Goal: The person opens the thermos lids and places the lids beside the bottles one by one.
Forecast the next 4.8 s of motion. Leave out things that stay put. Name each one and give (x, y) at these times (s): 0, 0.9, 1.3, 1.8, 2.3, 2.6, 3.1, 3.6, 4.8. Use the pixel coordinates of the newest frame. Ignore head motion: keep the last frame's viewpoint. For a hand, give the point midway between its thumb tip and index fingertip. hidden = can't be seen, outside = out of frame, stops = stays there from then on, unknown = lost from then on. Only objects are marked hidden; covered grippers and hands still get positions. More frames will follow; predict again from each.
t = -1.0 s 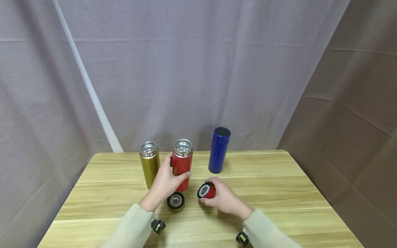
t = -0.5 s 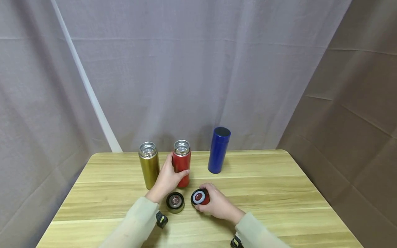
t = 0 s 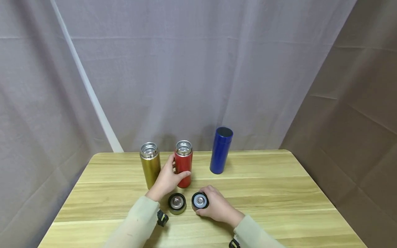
blue thermos bottle: (220, 154) (220, 154) (220, 154) (220, 154) (220, 154) (220, 154) (220, 154) (221, 156) (209, 178)
blue thermos lid: (225, 134) (225, 134) (225, 134) (225, 134) (225, 134) (225, 134) (225, 134) (225, 138) (223, 158)
left hand: (191, 162) (191, 162) (187, 167) (196, 174) (211, 174) (217, 167) (222, 154) (226, 156) (222, 174)
right hand: (204, 201) (205, 200) (212, 191) (224, 182) (234, 168) (237, 157) (237, 141) (234, 141) (227, 161)

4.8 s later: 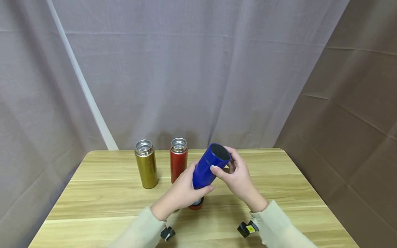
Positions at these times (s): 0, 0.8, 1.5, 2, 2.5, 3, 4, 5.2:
blue thermos bottle: (203, 175) (175, 179) (190, 193) (190, 198) (191, 202) (182, 187) (183, 205) (174, 193)
blue thermos lid: (218, 155) (208, 167) (212, 173) (213, 176) (213, 175) (211, 173) (208, 186) (203, 187)
left hand: (216, 172) (194, 176) (204, 190) (206, 195) (209, 196) (198, 184) (201, 203) (190, 190)
right hand: (221, 159) (211, 165) (213, 173) (214, 175) (213, 175) (210, 170) (205, 185) (206, 186)

